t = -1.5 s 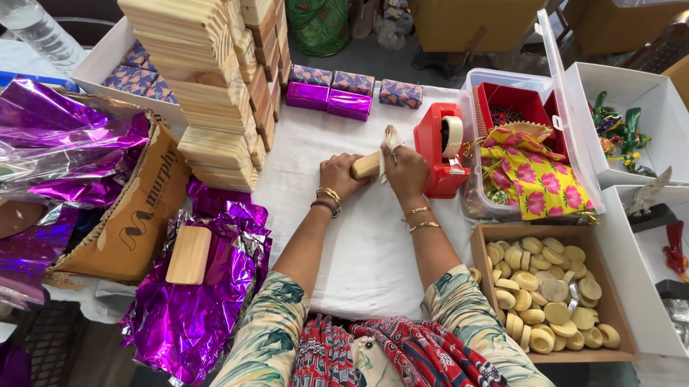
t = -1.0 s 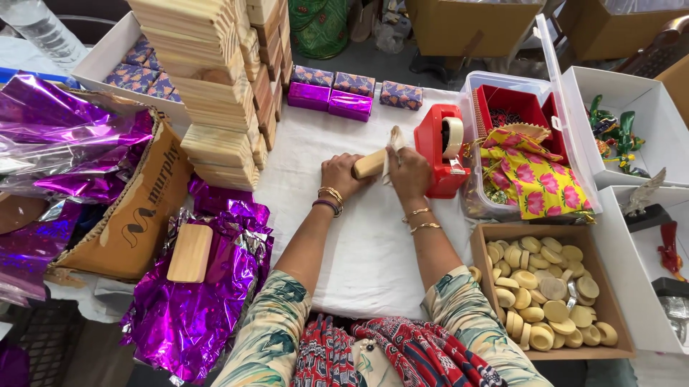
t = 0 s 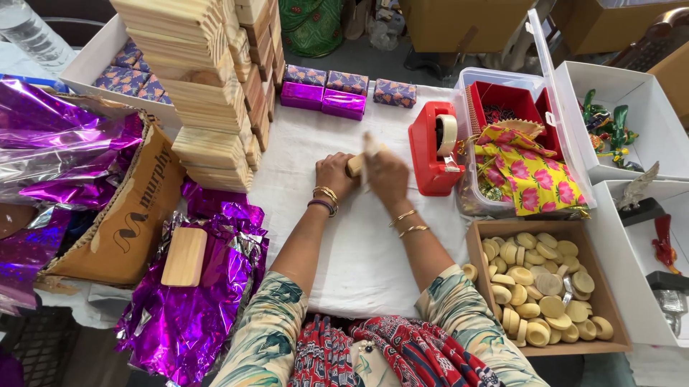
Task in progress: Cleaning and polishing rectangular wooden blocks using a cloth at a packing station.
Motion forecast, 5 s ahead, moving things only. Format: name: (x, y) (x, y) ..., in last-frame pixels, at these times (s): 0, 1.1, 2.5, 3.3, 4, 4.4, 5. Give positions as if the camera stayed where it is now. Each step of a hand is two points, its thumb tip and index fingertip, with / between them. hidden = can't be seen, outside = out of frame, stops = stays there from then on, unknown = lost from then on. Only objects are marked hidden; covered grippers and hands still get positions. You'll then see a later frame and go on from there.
rectangular wooden block: (361, 163) (369, 159) (363, 160) (361, 163) (371, 154) (372, 154) (365, 160)
small beige polishing cloth: (367, 153) (363, 153) (371, 147) (368, 150) (351, 159) (354, 158) (364, 151)
right hand: (365, 153)/(371, 155) (358, 155)/(373, 166) (364, 149)/(374, 157) (362, 153)/(369, 155) (346, 162)/(361, 169) (353, 163)/(368, 171) (361, 158)/(373, 164)

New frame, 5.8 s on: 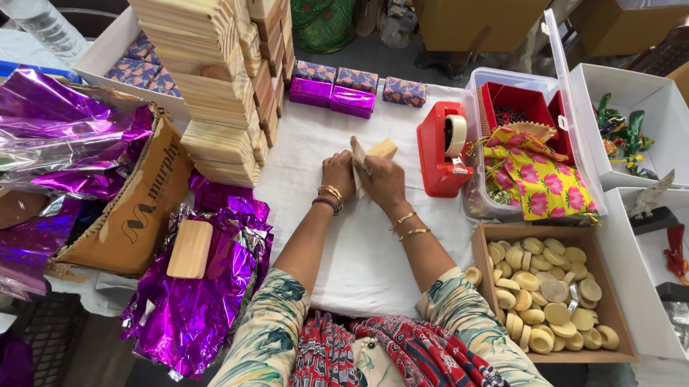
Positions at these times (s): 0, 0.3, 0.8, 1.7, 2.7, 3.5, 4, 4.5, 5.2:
rectangular wooden block: (378, 154) (374, 159) (381, 151) (379, 150) (376, 161) (373, 157) (364, 162) stops
small beige polishing cloth: (358, 158) (378, 149) (366, 155) (361, 154) (394, 141) (402, 144) (370, 145) (378, 145) (379, 145)
left hand: (359, 164)/(356, 160) (371, 175)/(363, 157) (364, 175)/(362, 154) (364, 165)/(361, 159) (377, 174)/(367, 158) (381, 170)/(367, 159) (371, 160)/(364, 158) (372, 163)/(368, 157) (374, 169)/(368, 157)
right hand: (354, 162)/(369, 170) (374, 154)/(385, 162) (363, 159)/(376, 166) (360, 159)/(368, 162) (389, 141)/(394, 148) (397, 146)/(396, 146) (365, 151)/(381, 164) (375, 149)/(377, 154) (373, 154)/(389, 169)

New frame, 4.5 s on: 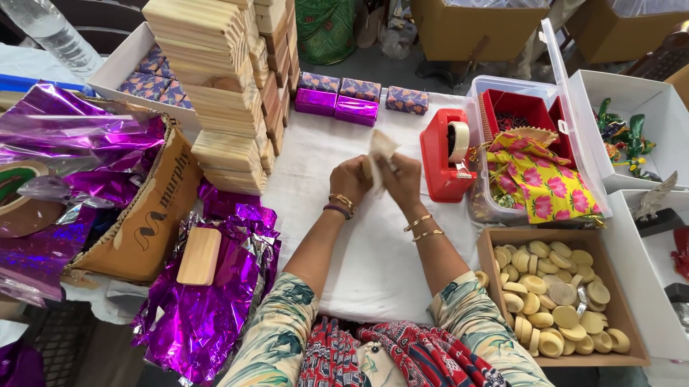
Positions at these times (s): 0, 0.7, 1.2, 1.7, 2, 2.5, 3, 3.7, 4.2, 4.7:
rectangular wooden block: (368, 168) (368, 167) (377, 159) (385, 160) (378, 163) (385, 162) (386, 163) (379, 167) stops
small beige polishing cloth: (379, 152) (380, 152) (412, 145) (371, 160) (376, 155) (365, 161) (366, 164) (402, 150) (397, 152) (390, 154)
left hand: (374, 169)/(370, 164) (376, 176)/(369, 164) (374, 178)/(367, 157) (365, 173)/(360, 169) (370, 181)/(364, 168) (369, 181)/(365, 167) (369, 175)/(365, 169) (378, 184)/(369, 167) stops
right hand: (376, 156)/(379, 161) (375, 160)/(391, 175) (404, 143)/(404, 153) (368, 166)/(373, 164) (373, 159)/(381, 166) (371, 162)/(378, 168) (367, 168)/(376, 173) (397, 150)/(404, 159) (395, 153)/(401, 161) (389, 156)/(396, 163)

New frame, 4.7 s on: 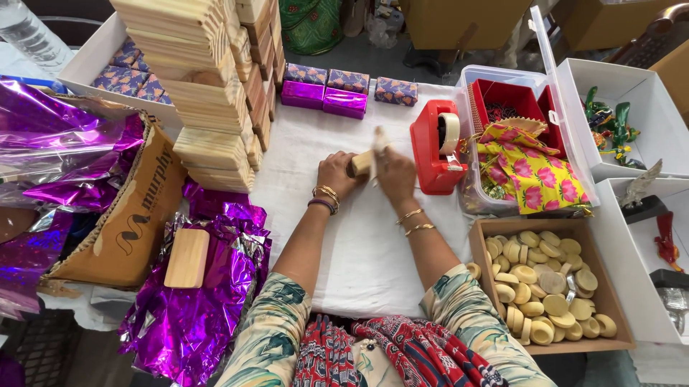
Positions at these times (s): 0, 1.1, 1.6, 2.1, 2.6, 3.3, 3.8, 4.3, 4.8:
small beige polishing cloth: (379, 146) (368, 151) (372, 149) (387, 144) (394, 142) (356, 159) (363, 155) (379, 147) (392, 145)
left hand: (368, 178)/(359, 159) (365, 172)/(357, 161) (363, 176)/(360, 159) (369, 177)/(359, 161) (370, 179)/(361, 160) (358, 167)/(353, 165) (361, 172)/(355, 163) (365, 177)/(357, 159) (368, 179)/(360, 161)
right hand: (378, 149)/(385, 155) (362, 157)/(372, 162) (366, 154)/(377, 162) (380, 150)/(387, 157) (386, 145)/(390, 151) (357, 163)/(363, 165) (360, 158)/(367, 162) (373, 151)/(376, 154) (385, 147)/(388, 150)

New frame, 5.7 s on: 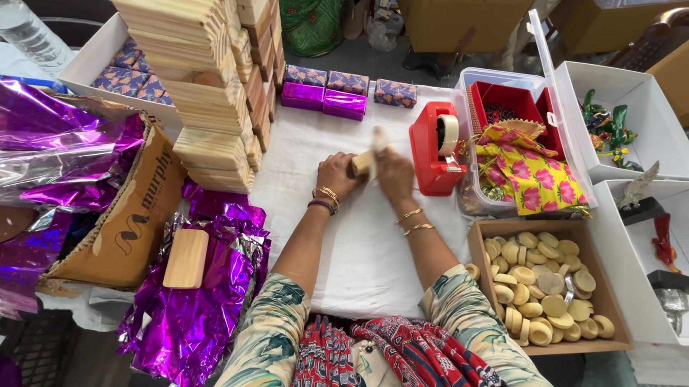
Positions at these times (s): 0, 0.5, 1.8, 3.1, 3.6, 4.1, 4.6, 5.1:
small beige polishing cloth: (378, 147) (358, 157) (352, 157) (381, 142) (376, 148) (346, 173) (351, 167) (381, 147)
left hand: (367, 179)/(357, 162) (359, 178)/(353, 159) (361, 172)/(354, 159) (364, 181)/(343, 131) (367, 182)/(346, 131) (354, 174)/(341, 131) (356, 171)/(342, 130) (365, 184)/(350, 139)
right hand: (377, 150)/(382, 155) (364, 159)/(370, 162) (357, 162)/(365, 164) (377, 158)/(379, 155) (377, 161)/(377, 149) (355, 174)/(350, 160) (361, 173)/(354, 159) (382, 161)/(378, 149)

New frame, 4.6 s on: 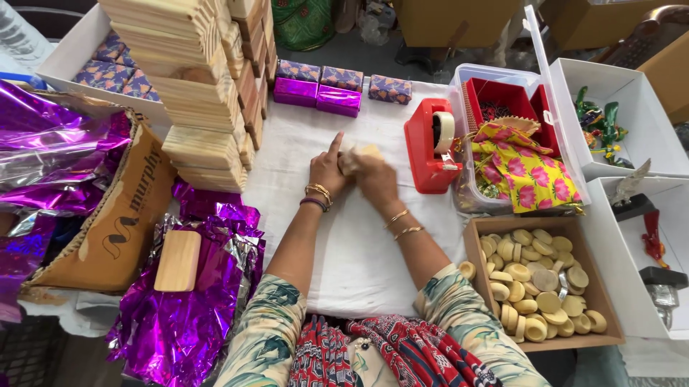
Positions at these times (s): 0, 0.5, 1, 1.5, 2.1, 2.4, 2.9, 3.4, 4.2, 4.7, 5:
small beige polishing cloth: (348, 161) (378, 142) (349, 159) (347, 163) (387, 138) (369, 143) (374, 140) (370, 143) (382, 137) (373, 139) (382, 136)
left hand: (353, 166)/(340, 124) (363, 178)/(347, 133) (361, 175)/(344, 131) (348, 165)/(340, 126) (365, 175)/(350, 131) (367, 185)/(359, 150) (362, 172)/(356, 157) stops
right hand: (358, 168)/(352, 154) (380, 155)/(376, 143) (360, 169)/(356, 155) (350, 170)/(349, 154) (381, 144)/(386, 137) (369, 153)/(371, 140) (371, 150)/(372, 135) (367, 151)/(367, 136) (379, 150)/(380, 136) (372, 152)/(375, 138) (380, 144)/(381, 136)

